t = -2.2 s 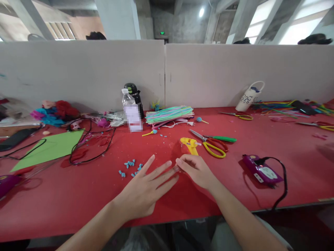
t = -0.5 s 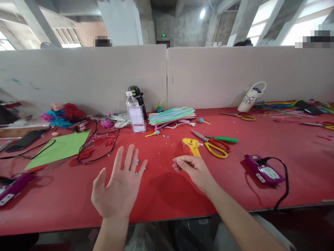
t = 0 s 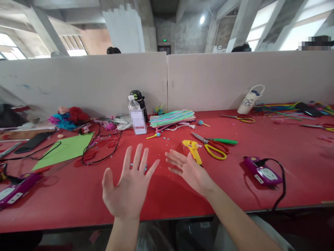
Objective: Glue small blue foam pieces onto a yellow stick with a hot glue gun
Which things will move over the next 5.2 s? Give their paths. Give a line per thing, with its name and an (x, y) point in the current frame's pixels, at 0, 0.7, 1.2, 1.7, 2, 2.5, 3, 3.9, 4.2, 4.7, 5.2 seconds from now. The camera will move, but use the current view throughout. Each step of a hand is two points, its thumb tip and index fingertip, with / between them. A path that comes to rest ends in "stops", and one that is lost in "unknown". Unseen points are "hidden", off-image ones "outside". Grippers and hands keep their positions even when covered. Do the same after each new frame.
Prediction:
left hand: (109, 169)/(129, 147) (145, 170)/(149, 154) (174, 190)/(179, 176) (149, 169)/(150, 166) (149, 172)/(145, 155) (112, 177)/(147, 152) (180, 176)/(184, 158) (154, 127)/(153, 123) (155, 124)/(153, 121) stops
right hand: (187, 154)/(170, 151) (168, 174)/(170, 179) (167, 197)/(159, 184) (166, 199)/(158, 179) (167, 197)/(159, 178) (177, 182)/(161, 164) (178, 169)/(164, 157) (170, 192)/(165, 173) (193, 118)/(188, 116) (160, 121)/(159, 119) (160, 118)/(162, 121)

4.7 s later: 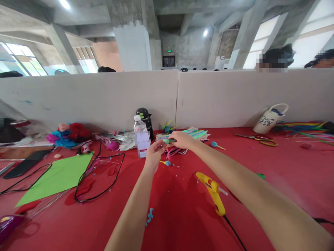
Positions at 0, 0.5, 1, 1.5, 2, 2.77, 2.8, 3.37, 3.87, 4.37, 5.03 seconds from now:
light blue pipe cleaner: hidden hidden hidden hidden (138, 138) (152, 202) (151, 203) (152, 199) (150, 193) (138, 156) (132, 150)
light blue pipe cleaner: hidden hidden hidden hidden hidden hidden hidden hidden (155, 144) (144, 146) (126, 138)
left hand: (166, 148)/(164, 141) (166, 148)/(164, 142) (166, 147)/(166, 143) (163, 145)/(163, 141) (127, 138)/(124, 135) (160, 150)/(161, 150) (161, 151)/(162, 150) (162, 151)/(164, 149) (154, 145)/(155, 145) (102, 131)/(102, 137) (186, 134)/(184, 133)

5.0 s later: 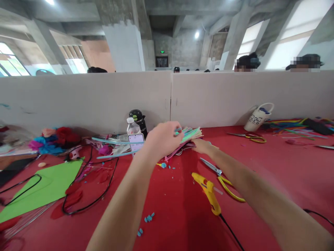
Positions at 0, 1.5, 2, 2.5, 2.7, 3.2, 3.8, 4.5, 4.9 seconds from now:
pink hair straightener with white cord: hidden (198, 136) (190, 123) (185, 123) (187, 126) (177, 117) (170, 99) (158, 114) (159, 115)
bundle of multicolored pipe cleaners: (187, 135) (187, 135) (184, 139) (183, 139) (183, 140) (177, 142) (171, 140) (174, 142) (179, 140)
left hand: (180, 135)/(178, 134) (189, 141)/(186, 138) (184, 133)/(179, 131) (182, 135)/(178, 136) (182, 137)/(178, 137) (174, 130)/(169, 134) (170, 121)/(165, 130) (159, 133)/(155, 141) (163, 134)/(159, 143)

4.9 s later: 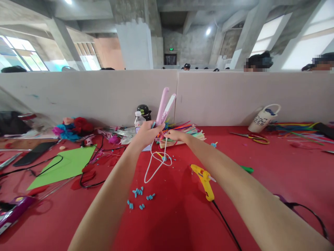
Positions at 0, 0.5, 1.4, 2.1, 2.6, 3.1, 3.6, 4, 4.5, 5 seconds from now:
pink hair straightener with white cord: (164, 109) (150, 86) outside outside outside outside outside outside outside outside
light blue pipe cleaner: hidden (152, 150) outside hidden outside hidden hidden outside outside outside
light blue pipe cleaner: hidden (155, 156) outside outside outside outside outside outside outside outside
left hand: (166, 125)/(163, 133) (162, 101)/(164, 110) (121, 249)/outside unknown
right hand: (163, 132)/(163, 131) (184, 115)/(184, 120) outside (310, 188)/(321, 193) (268, 170)/(270, 175) outside outside/(191, 246) outside (220, 245)/outside outside

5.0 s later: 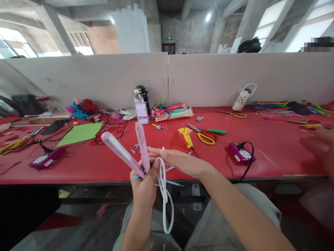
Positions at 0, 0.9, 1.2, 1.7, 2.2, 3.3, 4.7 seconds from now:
pink hair straightener with white cord: (134, 153) (139, 153) (139, 153) (140, 151) (140, 149) (124, 149) (131, 148)
light blue pipe cleaner: (169, 182) (166, 188) (164, 187) (162, 186) (164, 186) (159, 186) (152, 184)
light blue pipe cleaner: (169, 169) (173, 179) (172, 177) (169, 177) (168, 177) (163, 175) (158, 174)
left hand: (158, 161)/(155, 160) (159, 166)/(155, 164) (161, 163)/(156, 163) (160, 164)/(155, 163) (163, 163)/(156, 166) (150, 160)/(145, 160) (150, 156)/(147, 157)
right hand: (160, 152)/(147, 162) (164, 166)/(168, 170) (171, 172)/(164, 167) (164, 164)/(162, 165) (157, 166)/(165, 162) (163, 171)/(163, 167) (161, 167)/(156, 150)

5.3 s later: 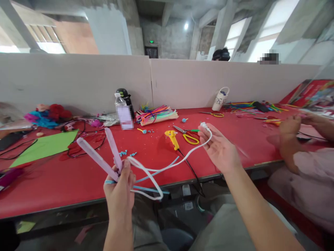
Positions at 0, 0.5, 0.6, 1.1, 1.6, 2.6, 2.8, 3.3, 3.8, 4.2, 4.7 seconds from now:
pink hair straightener with white cord: (106, 157) (84, 161) (86, 160) (89, 159) (93, 158) (97, 157) (97, 157) (107, 156) (138, 155) (139, 156) (147, 154)
light blue pipe cleaner: (144, 189) (136, 189) (135, 191) (137, 189) (136, 190) (138, 190) (139, 192) (141, 192) (147, 196) (151, 205) hidden
light blue pipe cleaner: (150, 176) (141, 180) (144, 181) (143, 181) (144, 181) (146, 181) (146, 182) (149, 182) (166, 183) (166, 185) (169, 181)
left hand: (130, 162)/(128, 165) (113, 165)/(115, 169) (113, 166)/(115, 170) (117, 166)/(117, 171) (120, 165)/(121, 171) (125, 165)/(125, 171) (126, 166)/(126, 171) (132, 166)/(132, 165) (151, 176)/(152, 162) (150, 172)/(155, 165) (151, 166)/(155, 169)

